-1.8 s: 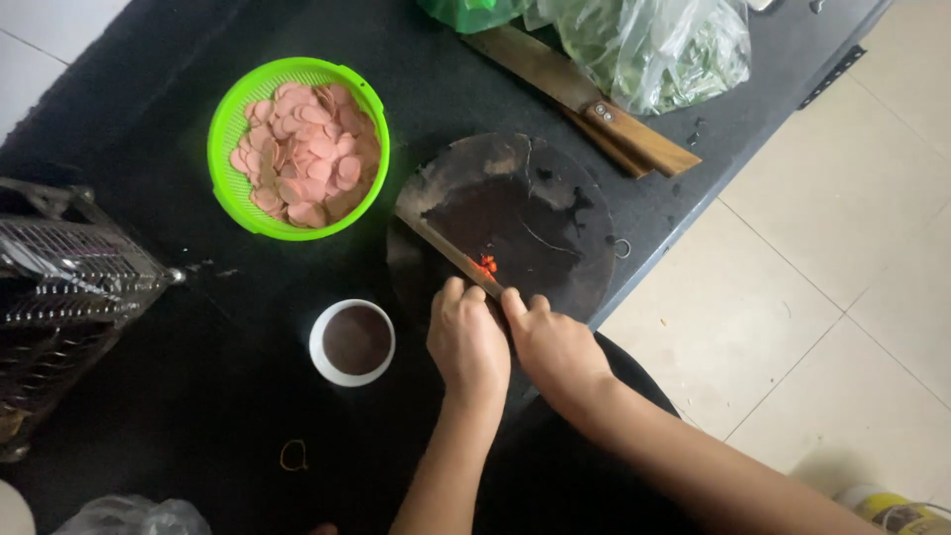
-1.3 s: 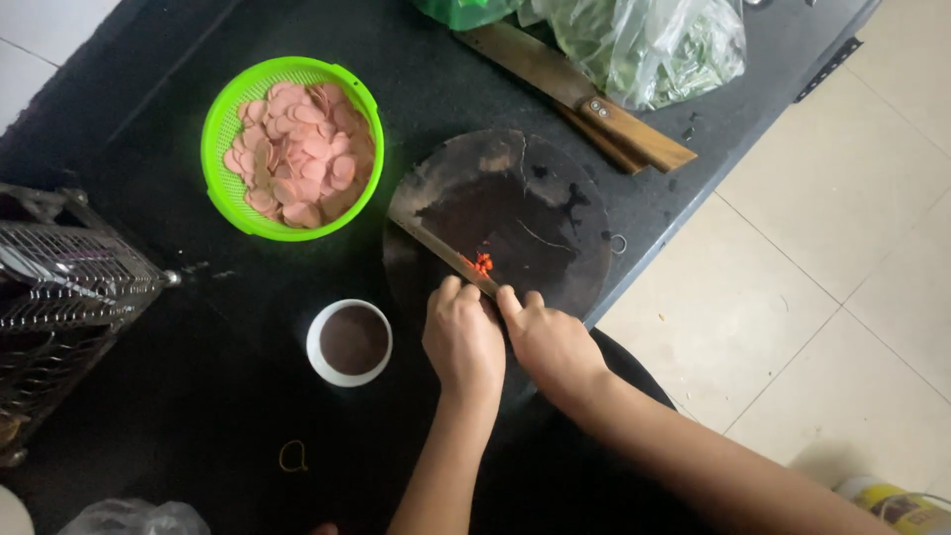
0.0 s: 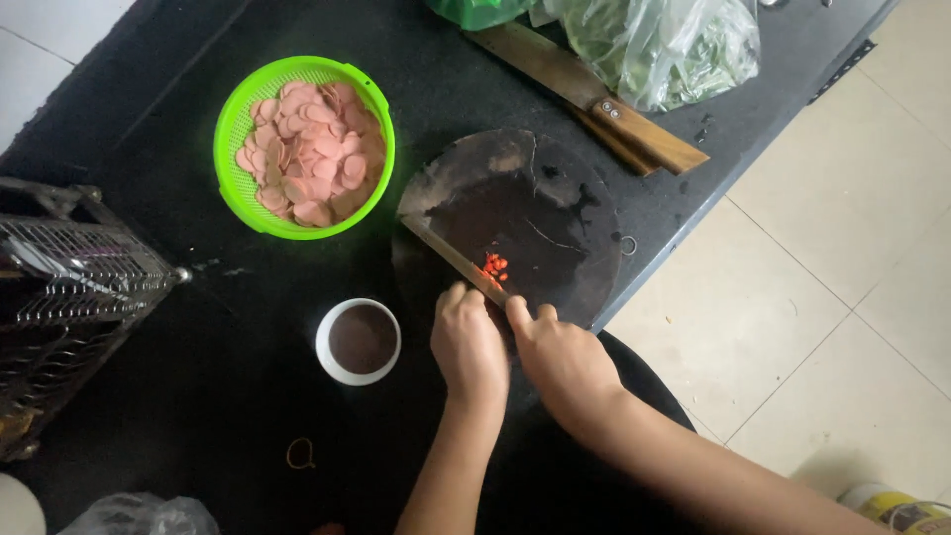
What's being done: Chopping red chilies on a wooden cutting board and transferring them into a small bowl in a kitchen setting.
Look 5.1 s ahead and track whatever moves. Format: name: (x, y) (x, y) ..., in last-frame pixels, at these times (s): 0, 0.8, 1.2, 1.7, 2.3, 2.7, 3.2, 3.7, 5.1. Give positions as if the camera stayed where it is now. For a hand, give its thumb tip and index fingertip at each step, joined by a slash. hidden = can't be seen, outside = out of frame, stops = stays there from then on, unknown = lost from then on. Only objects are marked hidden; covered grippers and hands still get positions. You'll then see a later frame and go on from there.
left hand: (495, 302)/(492, 314) (486, 301)/(489, 310) (482, 297)/(486, 289) (492, 314)/(476, 290) (479, 309)/(483, 308) stops
right hand: (542, 331)/(521, 306) (538, 329)/(518, 301) (538, 322)/(518, 294) (531, 317)/(521, 292) (557, 350)/(539, 329) (548, 342)/(530, 315) (542, 332)/(522, 305) (531, 327)/(519, 305) (546, 341)/(523, 313)

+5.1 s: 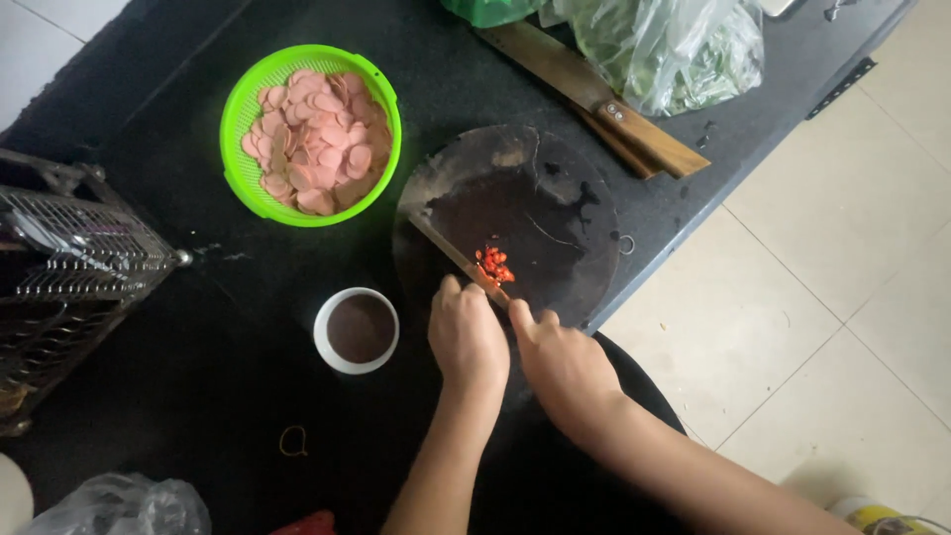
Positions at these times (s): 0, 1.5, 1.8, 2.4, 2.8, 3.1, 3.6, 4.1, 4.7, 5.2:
kitchen knife with wooden handle: (481, 279) (472, 270) (473, 271) (482, 259) (482, 263) stops
left hand: (485, 304)/(485, 299) (482, 301)/(484, 302) (479, 301)/(483, 300) (478, 292)/(478, 283) (477, 286)/(472, 271) (478, 296)/(475, 280) (479, 290)/(480, 287) stops
right hand: (542, 335)/(520, 307) (539, 333)/(517, 302) (539, 332)/(517, 303) (525, 314)/(522, 296) (537, 324)/(522, 298) (538, 334)/(521, 304) (539, 329)/(519, 293) (537, 326)/(518, 295) (535, 327)/(519, 294) (530, 319)/(513, 289)

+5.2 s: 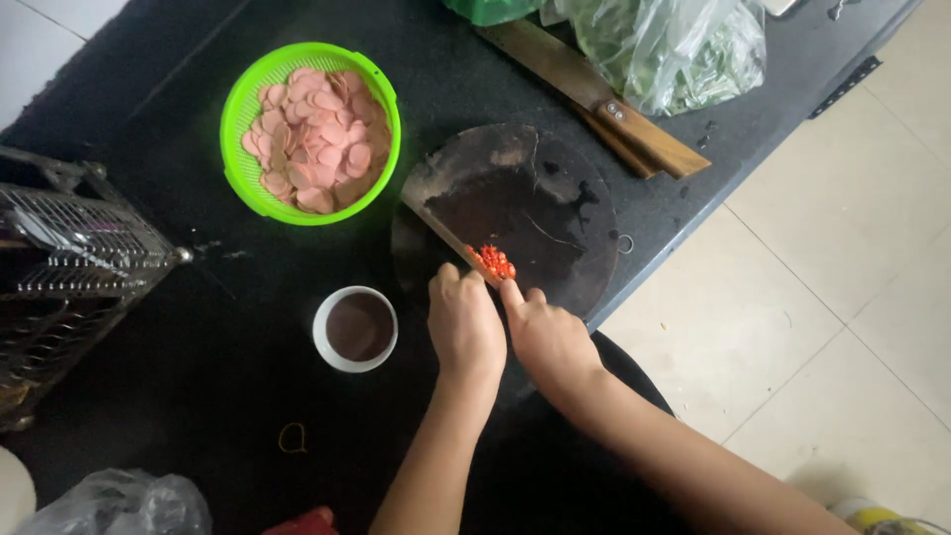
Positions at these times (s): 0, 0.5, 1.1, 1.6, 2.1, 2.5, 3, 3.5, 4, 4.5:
right hand: (531, 317)/(513, 287) (531, 330)/(516, 297) (535, 324)/(521, 295) (532, 320)/(518, 290) (537, 327)/(522, 304) (526, 311)/(512, 286) (535, 327)/(517, 297) stops

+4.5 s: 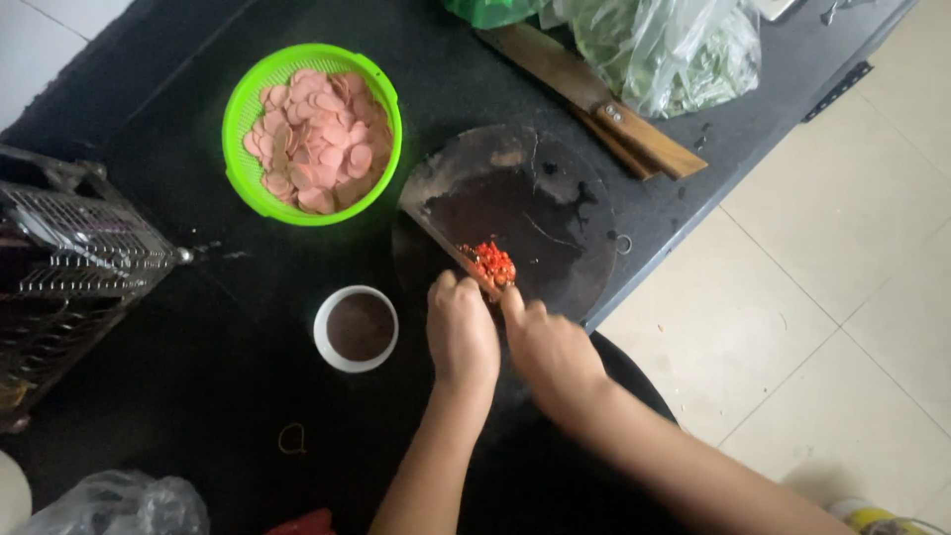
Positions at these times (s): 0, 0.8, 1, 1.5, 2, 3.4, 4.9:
kitchen knife with wooden handle: (475, 270) (471, 268) (474, 267) (476, 261) (489, 286) (477, 266) (478, 272)
right hand: (535, 326)/(518, 297) (527, 319)/(513, 300) (527, 317)/(514, 296) (524, 314)/(516, 290) (550, 352)/(535, 326) (535, 329)/(523, 302) (539, 334)/(520, 303)

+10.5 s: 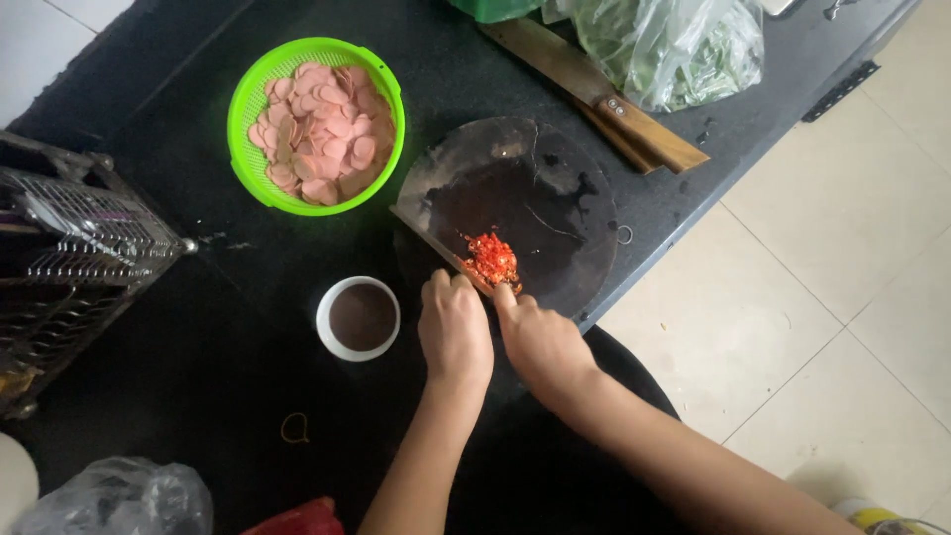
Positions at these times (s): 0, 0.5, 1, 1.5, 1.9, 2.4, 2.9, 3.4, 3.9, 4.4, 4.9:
kitchen knife with wooden handle: (467, 269) (472, 281) (466, 276) (468, 282) (462, 277) (485, 266) (478, 289) (481, 265) (482, 295) (490, 286) (523, 311)
left hand: (460, 293)/(468, 297) (459, 296)/(463, 299) (461, 298)/(465, 300) (458, 299)/(461, 301) (462, 297)/(466, 301) (457, 294)/(463, 297) (457, 301)/(460, 299) (451, 299)/(454, 304) (430, 384)/(429, 382) (468, 357)/(475, 306) (475, 336)/(510, 267)
right hand: (525, 326)/(508, 298) (531, 339)/(513, 306) (522, 328)/(508, 300) (525, 337)/(509, 310) (522, 333)/(507, 302) (516, 319)/(519, 304) (530, 344)/(520, 321) (514, 320)/(517, 303) (514, 342)/(527, 336) (529, 317)/(545, 308) (551, 354)/(573, 322)

